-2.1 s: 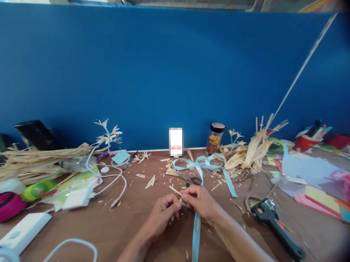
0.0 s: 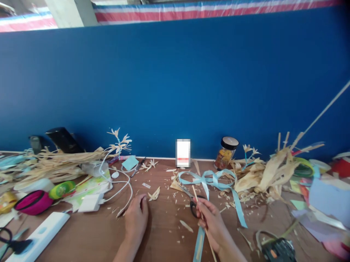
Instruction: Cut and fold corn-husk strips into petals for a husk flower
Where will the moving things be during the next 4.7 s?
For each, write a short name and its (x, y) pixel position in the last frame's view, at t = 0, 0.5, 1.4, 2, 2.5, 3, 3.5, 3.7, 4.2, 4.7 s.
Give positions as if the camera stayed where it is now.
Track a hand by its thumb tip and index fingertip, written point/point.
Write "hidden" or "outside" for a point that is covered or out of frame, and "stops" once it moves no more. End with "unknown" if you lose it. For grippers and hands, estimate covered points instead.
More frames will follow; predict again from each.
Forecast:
thin wooden stick: (201, 214) (209, 225) (197, 230) (183, 235) (183, 231) (179, 235) (178, 235) (189, 219) (177, 232) (188, 222)
pointed corn-husk petal: (186, 226) (186, 227) (184, 222) (184, 229) (182, 232) (181, 230) (180, 238) (180, 240) (180, 234) (173, 228)
left hand: (146, 199)/(147, 196) (179, 218)/(183, 217) (183, 232)/(182, 228) (178, 232)/(181, 244) (181, 239)/(182, 254) (178, 239)/(179, 255) (180, 240)/(181, 255) (176, 245)/outside (179, 241)/(184, 252) (172, 239)/(175, 253)
right hand: (197, 202)/(193, 200) (207, 196)/(204, 192) (202, 236)/(199, 222) (184, 237)/(185, 241) (184, 235)/(183, 250) (181, 237)/(178, 240) (180, 236)/(177, 243) (192, 221)/(188, 224) (179, 236)/(174, 242) (189, 224)/(184, 215)

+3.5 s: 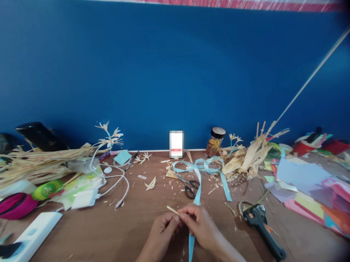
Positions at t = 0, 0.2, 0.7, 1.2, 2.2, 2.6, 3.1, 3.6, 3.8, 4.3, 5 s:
thin wooden stick: (177, 213) (186, 199) (177, 210) (185, 201) (175, 218) (187, 195) (192, 213) (192, 212) (192, 214) (196, 206) (196, 205)
pointed corn-husk petal: (179, 215) (179, 217) (178, 212) (172, 208) (178, 214) (176, 223) (180, 229) (179, 225) (179, 222) (185, 207) (183, 215)
left hand: (179, 216)/(180, 228) (176, 219)/(178, 236) (179, 216)/(183, 225) (172, 216)/(175, 227) (177, 221)/(179, 234) (174, 226)/(174, 245) (176, 229)/(174, 242) (174, 222)/(172, 236) (177, 219)/(177, 231) (184, 208)/(186, 210) (186, 215)/(185, 225)
right hand: (179, 213)/(176, 219) (188, 200)/(185, 204) (179, 212)/(174, 218) (186, 202)/(181, 196) (178, 219)/(175, 226) (189, 198)/(185, 203) (186, 226)/(181, 219) (183, 218)/(182, 221) (184, 223)/(182, 221) (186, 208)/(187, 205) (184, 206)/(186, 209)

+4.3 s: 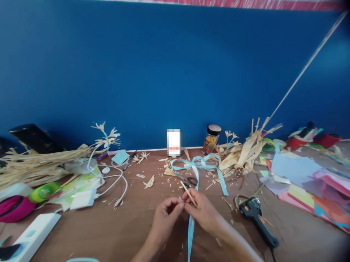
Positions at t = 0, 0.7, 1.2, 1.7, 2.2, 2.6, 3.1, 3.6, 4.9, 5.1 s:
thin wooden stick: (194, 202) (193, 201) (179, 204) (175, 207) (186, 191) (173, 210) (188, 189) (172, 209) (190, 194) (194, 190)
pointed corn-husk petal: (183, 203) (181, 211) (175, 205) (178, 207) (181, 217) (179, 207) (177, 211) (176, 213) (145, 180) (146, 179)
left hand: (182, 203)/(184, 206) (183, 210)/(183, 220) (176, 209)/(174, 221) (178, 211)/(177, 224) (178, 219)/(177, 239) (178, 212)/(175, 228) (175, 216)/(173, 234) (177, 214)/(175, 230) (141, 184)/(142, 181) (147, 184)/(149, 181)
right hand: (183, 203)/(185, 200) (182, 202)/(184, 205) (184, 202)/(176, 199) (179, 207)/(179, 217) (189, 193)/(185, 195) (177, 209)/(173, 214) (189, 191)/(185, 194) (176, 207)/(172, 214) (195, 195)/(192, 200) (198, 192)/(194, 195)

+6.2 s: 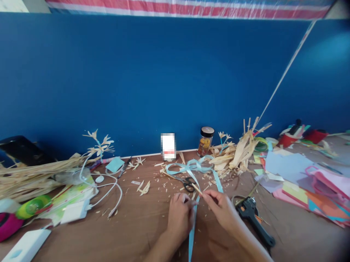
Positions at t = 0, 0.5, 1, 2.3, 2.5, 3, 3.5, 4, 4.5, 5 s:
thin wooden stick: (200, 193) (200, 193) (202, 200) (207, 202) (201, 207) (195, 208) (192, 202) (173, 179) (192, 159) (178, 164)
narrow corn-husk strip: (194, 218) (194, 221) hidden (190, 218) (188, 221) (184, 226) stops
light blue ribbon: (189, 167) (189, 168) (184, 169) (183, 169) (183, 169) (183, 169) (183, 169) (183, 169) (196, 165) (199, 163)
left hand: (194, 206)/(198, 204) (191, 201)/(191, 202) (183, 201)/(184, 207) (187, 209)/(190, 210) (188, 208)/(189, 211) (182, 207)/(180, 201) (178, 202)/(176, 196) (175, 204)/(177, 202) stops
right hand: (204, 194)/(200, 196) (203, 194)/(199, 197) (190, 202)/(188, 193) (200, 199)/(197, 195) (194, 207)/(191, 202) (187, 211)/(186, 214) (190, 207)/(189, 211) (170, 179)/(171, 182) (188, 161)/(189, 163) (177, 166)/(178, 168)

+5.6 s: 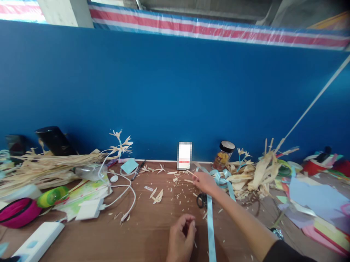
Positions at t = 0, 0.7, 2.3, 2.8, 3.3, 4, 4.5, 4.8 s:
thin wooden stick: (193, 175) (183, 187) (189, 196) stops
right hand: (195, 181)/(194, 180) (185, 188)/(185, 189) (163, 254)/(157, 250) unknown

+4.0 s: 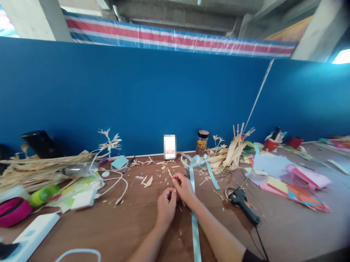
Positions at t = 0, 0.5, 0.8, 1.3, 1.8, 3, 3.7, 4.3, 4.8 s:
small bunch of corn-husk petals: (149, 182) (149, 182) (149, 182) (149, 182) (149, 182) (152, 186) (153, 188) (158, 183) (164, 178)
left hand: (176, 190)/(179, 194) (174, 188)/(176, 187) (174, 188)/(177, 186) (144, 178)/(146, 177) (145, 183)/(145, 182) (149, 187)/(149, 189) (145, 186)/(146, 189) (151, 180)/(152, 178) (162, 181)/(164, 176)
right hand: (177, 178)/(173, 178) (180, 183)/(178, 185) (180, 181)/(177, 182) (181, 174)/(178, 172) (177, 182)/(172, 181) (156, 181)/(152, 180) (154, 181)/(151, 180) (162, 178)/(160, 177) (165, 178)/(165, 176)

